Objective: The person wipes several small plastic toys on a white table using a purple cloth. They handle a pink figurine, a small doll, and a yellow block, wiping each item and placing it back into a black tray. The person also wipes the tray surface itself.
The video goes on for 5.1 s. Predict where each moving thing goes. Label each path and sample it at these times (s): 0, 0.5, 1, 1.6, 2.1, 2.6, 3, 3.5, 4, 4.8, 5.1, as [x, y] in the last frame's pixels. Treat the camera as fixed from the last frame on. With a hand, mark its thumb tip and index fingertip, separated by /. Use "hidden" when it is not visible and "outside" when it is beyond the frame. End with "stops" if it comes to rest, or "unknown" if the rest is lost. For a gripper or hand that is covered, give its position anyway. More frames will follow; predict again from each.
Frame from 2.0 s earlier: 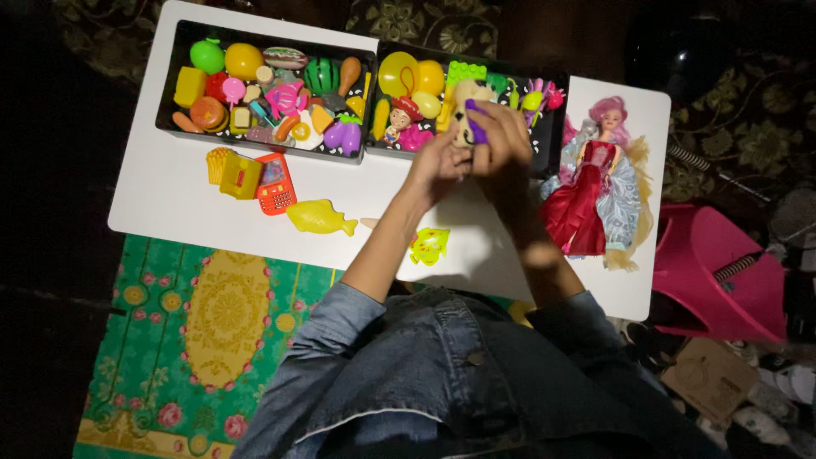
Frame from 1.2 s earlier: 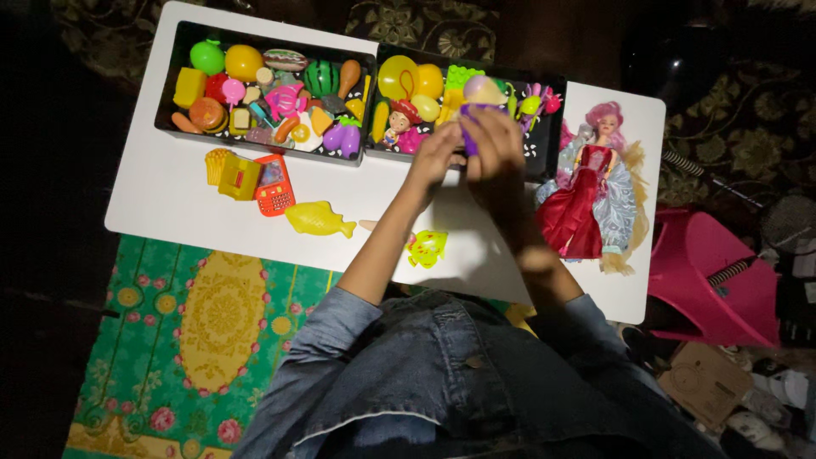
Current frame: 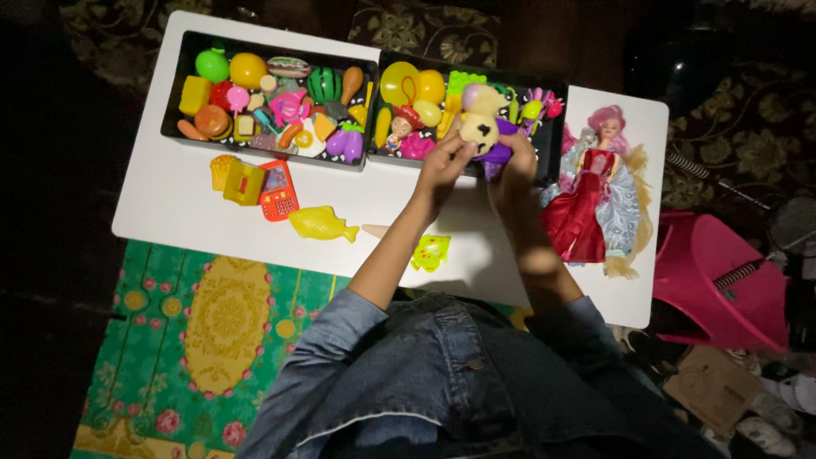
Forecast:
purple cloth: [500, 144] [492, 155] [515, 131] [494, 145] [495, 113] [491, 116] [486, 117] [539, 130] [508, 132] [480, 136] [463, 128]
cream spotted toy cow: [479, 119] [479, 130] [482, 148] [469, 127] [468, 132] [471, 124] [467, 139] [497, 143] [478, 123] [461, 103] [469, 95]
left hand: [472, 146]/[479, 138] [463, 158]/[459, 146] [459, 164]/[479, 164] [453, 151]/[451, 139] [471, 158]/[468, 143] [464, 141]/[470, 139] [469, 161]/[466, 149] [474, 164]/[479, 150] [464, 148]/[459, 131] [456, 134]/[453, 120] [450, 125]/[459, 127]
right hand: [506, 136]/[497, 122] [510, 136]/[490, 126] [521, 132]/[505, 117] [516, 132]/[493, 113] [492, 130]/[486, 112] [503, 131]/[489, 113] [499, 123]/[487, 117] [546, 111]/[533, 108] [523, 109]/[499, 98] [490, 139]/[495, 120] [475, 143]/[469, 117]

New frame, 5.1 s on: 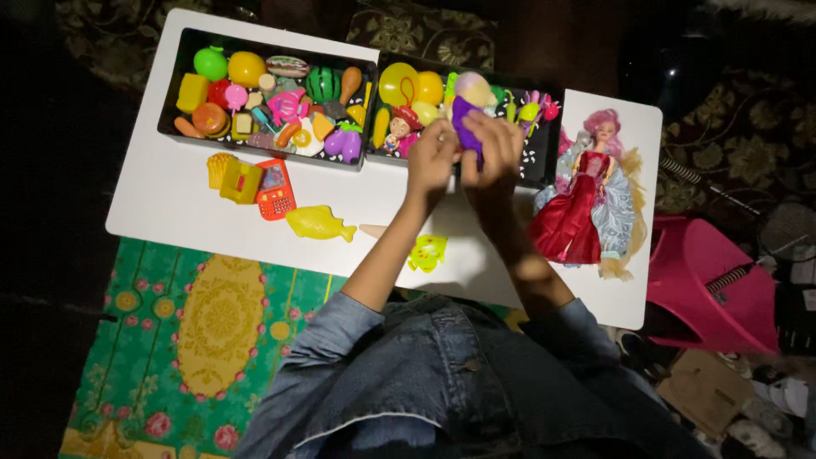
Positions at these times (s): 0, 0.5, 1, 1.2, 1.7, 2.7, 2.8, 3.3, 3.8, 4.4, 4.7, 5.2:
purple cloth: [465, 128] [464, 144] [501, 124] [526, 101] [484, 133] [455, 135] [462, 137] [464, 125] [462, 128] [473, 153] [477, 133] [483, 111]
cream spotted toy cow: [471, 96] [464, 102] [466, 113] [465, 127] [461, 158] [458, 115] [453, 118] [450, 137] [450, 135] [456, 133] [458, 139] [459, 129]
left hand: [452, 125]/[460, 127] [444, 131]/[457, 129] [439, 130]/[463, 128] [433, 125]/[461, 127] [433, 131]/[453, 141] [451, 145]/[453, 128] [452, 146]/[450, 130] [459, 156]/[453, 140] [462, 150]/[439, 119] [451, 156]/[443, 124] [463, 155]/[454, 116] [466, 143]/[445, 117]
right hand: [477, 143]/[472, 116] [469, 155]/[466, 139] [504, 129]/[499, 118] [530, 111]/[524, 92] [492, 132]/[473, 127] [470, 151]/[457, 129] [482, 152]/[470, 129] [469, 141]/[462, 119] [471, 147]/[463, 126] [475, 152]/[469, 148] [483, 139]/[477, 119] [494, 130]/[483, 111]

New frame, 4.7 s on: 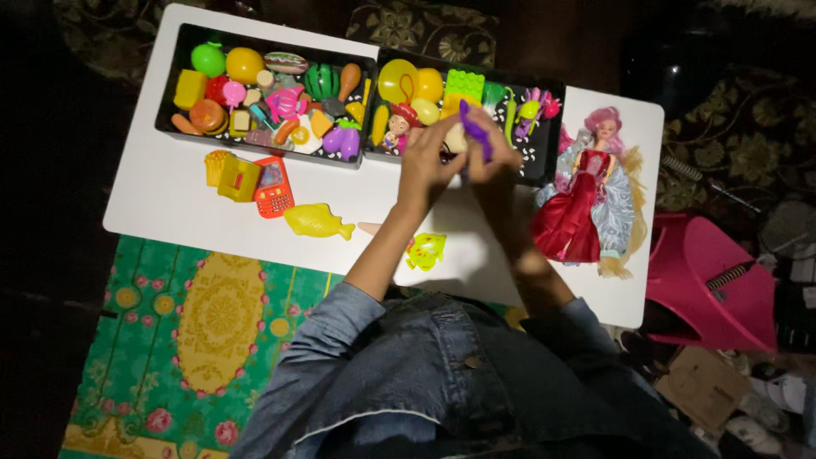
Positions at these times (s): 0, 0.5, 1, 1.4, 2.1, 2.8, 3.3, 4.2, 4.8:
purple cloth: [476, 130] [482, 108] [471, 124] [500, 106] [481, 114] [478, 104] [545, 143] [568, 156] [507, 141]
cream spotted toy cow: [456, 136] [458, 126] [452, 120] [466, 111] [453, 127] [469, 129] [496, 125] [520, 129] [503, 125]
left hand: [461, 152]/[453, 113] [464, 139]/[444, 114] [458, 142]/[437, 122] [466, 144]/[453, 107] [466, 139]/[451, 104] [479, 155]/[460, 114] [491, 149]/[489, 116] [499, 146]/[503, 126] [446, 237]/[447, 210]
right hand: [482, 136]/[475, 116] [492, 127]/[482, 107] [473, 154]/[462, 128] [506, 105]/[504, 88] [489, 122]/[481, 103] [489, 111]/[480, 107] [548, 138]/[550, 127] [564, 159]/[563, 155] [515, 143]/[510, 136]

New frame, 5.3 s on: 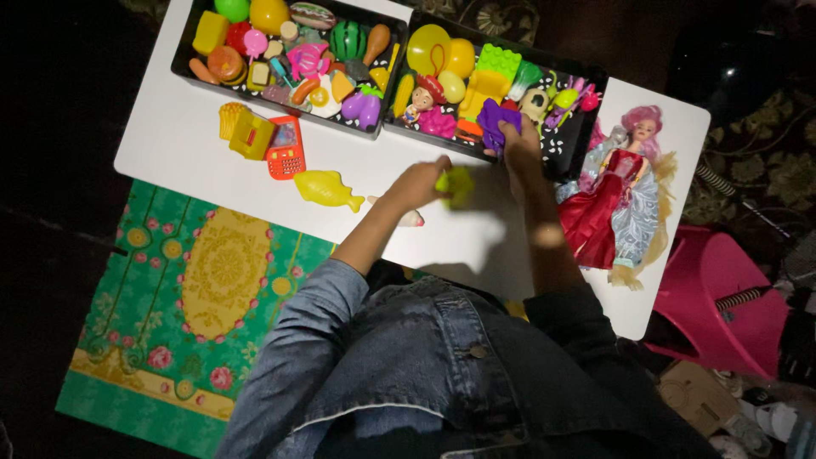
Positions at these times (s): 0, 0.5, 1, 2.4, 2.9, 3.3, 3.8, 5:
purple cloth: [497, 124] [474, 102] [512, 92] [500, 104] [507, 97] [501, 99] [497, 112] [502, 111]
small lime-yellow toy fish: [454, 186] [482, 73] [490, 96] [482, 101] [491, 112] [486, 117] [482, 89] [490, 90]
left hand: [450, 196]/[447, 170] [470, 111]/[476, 74] [487, 116]/[486, 83] [480, 119]/[482, 85] [490, 123]/[490, 92] [488, 122]/[491, 96] [479, 112]/[479, 81] [476, 105]/[486, 85]
right hand: [502, 123]/[499, 115] [489, 126]/[479, 94] [517, 111]/[517, 77] [509, 130]/[504, 96] [509, 128]/[510, 95] [508, 124]/[503, 94] [500, 137]/[496, 102] [502, 137]/[497, 108]

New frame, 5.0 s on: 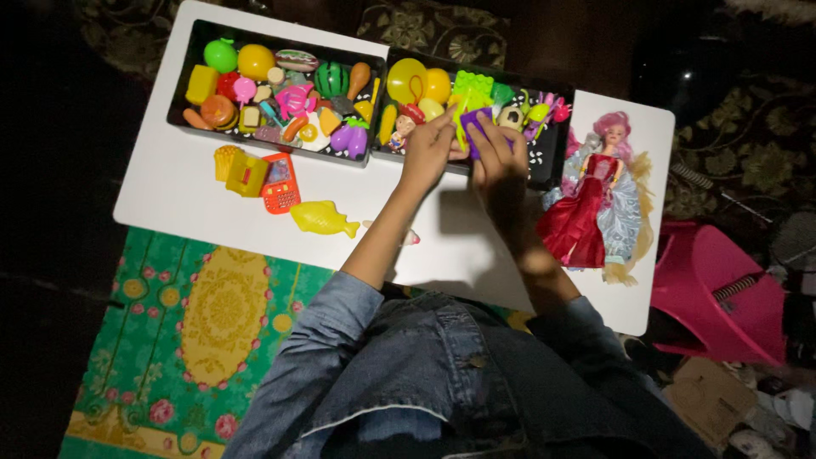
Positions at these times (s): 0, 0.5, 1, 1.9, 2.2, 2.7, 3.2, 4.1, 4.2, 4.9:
small lime-yellow toy fish: [464, 112] [462, 110] [459, 119] [465, 111] [464, 116] [463, 128] [458, 117] [457, 131] [456, 138] [458, 129]
left hand: [452, 127]/[459, 108] [448, 125]/[458, 107] [441, 130]/[443, 109] [446, 124]/[456, 113] [444, 122]/[454, 109] [446, 126]/[456, 114] [443, 124]/[453, 112] [442, 130]/[453, 117] [449, 131]/[460, 117] [439, 126]/[450, 113]
right hand: [479, 152]/[470, 127] [479, 154]/[467, 129] [495, 148]/[486, 123] [470, 156]/[461, 127] [478, 156]/[465, 125] [485, 147]/[478, 114] [476, 146]/[463, 120] [481, 140]/[474, 110] [475, 141]/[467, 111] [490, 139]/[478, 107]

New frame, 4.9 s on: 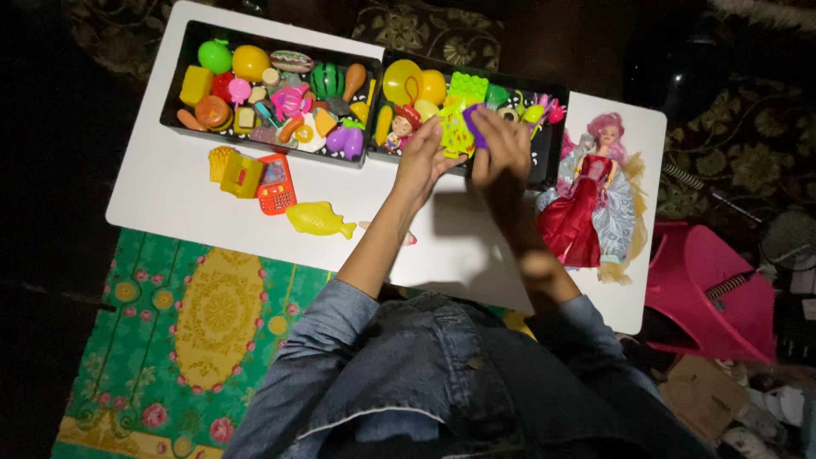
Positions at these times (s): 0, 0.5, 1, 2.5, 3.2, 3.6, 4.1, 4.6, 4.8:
purple cloth: [474, 124] [475, 131] [486, 127] [477, 124] [481, 117] [479, 115] [467, 144] [467, 143] [484, 126]
small lime-yellow toy fish: [455, 130] [448, 129] [455, 134] [454, 113] [463, 128] [458, 131] [458, 112] [459, 112] [465, 146]
left hand: [436, 127]/[448, 115] [430, 123]/[444, 113] [433, 125]/[446, 116] [430, 118]/[436, 112] [445, 127]/[448, 125] [443, 125]/[449, 123] [435, 120]/[441, 120] [437, 123]/[446, 123] [452, 136]/[455, 135]
right hand: [488, 140]/[475, 109] [490, 142]/[475, 118] [493, 138]/[481, 114] [478, 154]/[473, 121] [481, 145]/[475, 111] [478, 151]/[466, 117] [459, 161]/[450, 144] [465, 163]/[454, 142] [480, 150]/[468, 120]

